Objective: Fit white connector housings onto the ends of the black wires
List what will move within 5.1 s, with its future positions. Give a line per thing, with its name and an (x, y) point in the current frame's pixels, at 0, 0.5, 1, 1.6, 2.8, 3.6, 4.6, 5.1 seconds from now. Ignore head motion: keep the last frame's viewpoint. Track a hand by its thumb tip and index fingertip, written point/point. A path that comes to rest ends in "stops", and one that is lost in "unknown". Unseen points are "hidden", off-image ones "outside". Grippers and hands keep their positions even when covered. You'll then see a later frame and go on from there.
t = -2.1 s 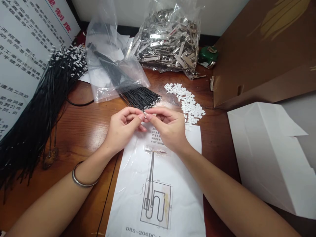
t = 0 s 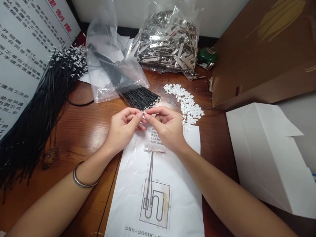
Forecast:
thin black wire: (115, 174) (128, 142) hidden hidden hidden hidden hidden hidden
small white connector housing: (144, 115) (160, 102) hidden hidden hidden hidden hidden hidden
thin black wire: hidden hidden hidden hidden hidden hidden (124, 96) (123, 118)
small white connector housing: hidden hidden hidden hidden (154, 104) (149, 108) hidden hidden
left hand: (144, 114)/(142, 117) (124, 146)/(129, 145) (93, 88)/(92, 73) (162, 89)/(161, 89) (152, 102)/(152, 104) (128, 113)/(129, 112) (120, 102)/(124, 101) unknown
right hand: (145, 115)/(146, 114) (158, 104)/(162, 99) (142, 120)/(139, 115) (149, 112)/(150, 118) (155, 104)/(151, 105) (152, 107)/(153, 108) (145, 114)/(142, 117) (145, 114)/(142, 117)

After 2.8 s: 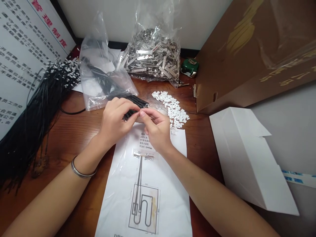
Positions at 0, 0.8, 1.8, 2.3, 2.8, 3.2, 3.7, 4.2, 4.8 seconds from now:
thin black wire: hidden hidden (112, 105) (112, 126) (111, 150) (110, 174) (107, 171) (106, 173) (105, 173)
small white connector housing: (140, 112) (136, 116) hidden hidden hidden (134, 117) (132, 118) stops
left hand: (138, 110)/(138, 112) (118, 120)/(120, 120) (109, 111)/(113, 110) unknown
right hand: (140, 112)/(138, 113) (138, 114)/(139, 115) (133, 121)/(130, 124) (133, 121)/(131, 124) (133, 119)/(131, 119) (135, 117)/(136, 115) (133, 120)/(132, 118) stops

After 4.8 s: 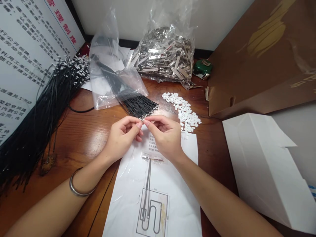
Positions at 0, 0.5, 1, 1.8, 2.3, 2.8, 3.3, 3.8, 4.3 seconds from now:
thin black wire: (116, 176) (113, 176) (110, 176) (112, 178) (113, 178) (111, 179) (106, 180) stops

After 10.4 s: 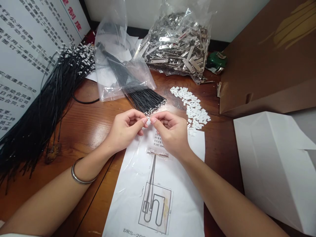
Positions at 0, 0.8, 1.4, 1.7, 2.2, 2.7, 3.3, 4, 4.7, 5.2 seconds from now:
thin black wire: (106, 174) (105, 175) (106, 174) (106, 174) (111, 174) (106, 174) (106, 174) (127, 141) hidden hidden
small white connector housing: (148, 122) (148, 121) (148, 121) (148, 121) (150, 122) (149, 120) (148, 122) (169, 104) hidden hidden
left hand: (151, 120)/(147, 122) (150, 120)/(147, 122) (150, 119)/(146, 121) (150, 120)/(147, 122) (151, 121)/(150, 123) (150, 119)/(148, 121) (151, 121)/(148, 123) (138, 141)/(140, 138) unknown
right hand: (151, 119)/(151, 123) (151, 119)/(150, 122) (151, 120)/(148, 122) (151, 119)/(149, 122) (151, 118)/(150, 121) (151, 118)/(150, 120) (150, 120)/(150, 124) (170, 103)/(168, 106) (154, 114)/(152, 118) (157, 112)/(156, 116)

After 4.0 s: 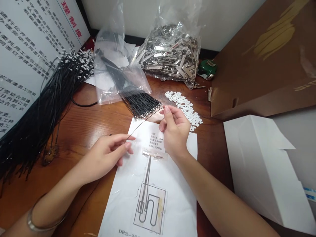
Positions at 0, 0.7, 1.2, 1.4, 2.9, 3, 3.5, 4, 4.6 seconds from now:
small white connector housing: hidden hidden hidden (169, 94) (153, 114) (153, 114) (154, 112) (152, 112) (152, 113)
right hand: (164, 107)/(163, 110) (149, 117)/(148, 121) (151, 115)/(151, 119) (151, 115)/(151, 119) (154, 113)/(153, 116) (154, 113)/(153, 115) (155, 113)/(155, 115) (153, 113)/(153, 115) (152, 113)/(152, 116)

